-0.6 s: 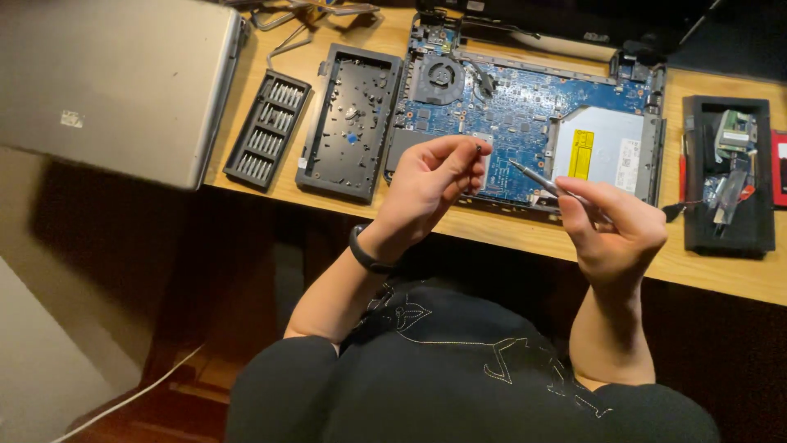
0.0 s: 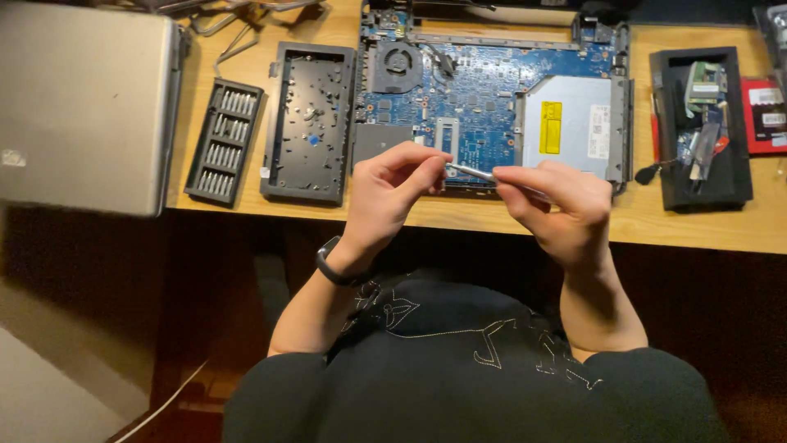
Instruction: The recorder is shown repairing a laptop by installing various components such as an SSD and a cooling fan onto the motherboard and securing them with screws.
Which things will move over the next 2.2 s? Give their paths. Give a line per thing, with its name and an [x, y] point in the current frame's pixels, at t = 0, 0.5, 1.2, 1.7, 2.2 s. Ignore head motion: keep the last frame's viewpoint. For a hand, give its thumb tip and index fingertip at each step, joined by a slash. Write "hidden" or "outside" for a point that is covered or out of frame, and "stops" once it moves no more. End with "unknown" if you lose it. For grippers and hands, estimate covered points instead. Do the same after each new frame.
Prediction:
silver precision screwdriver: [492, 177] [493, 182] [486, 187] [503, 63] [415, 25]
left hand: [438, 165]/[451, 161] [446, 179]/[451, 169] [443, 186]/[447, 173] [441, 118]/[406, 78] [443, 108]/[396, 66]
right hand: [500, 184]/[503, 167] [503, 196]/[501, 176] [499, 198]/[498, 180] [518, 70]/[515, 53] [424, 19]/[440, 9]

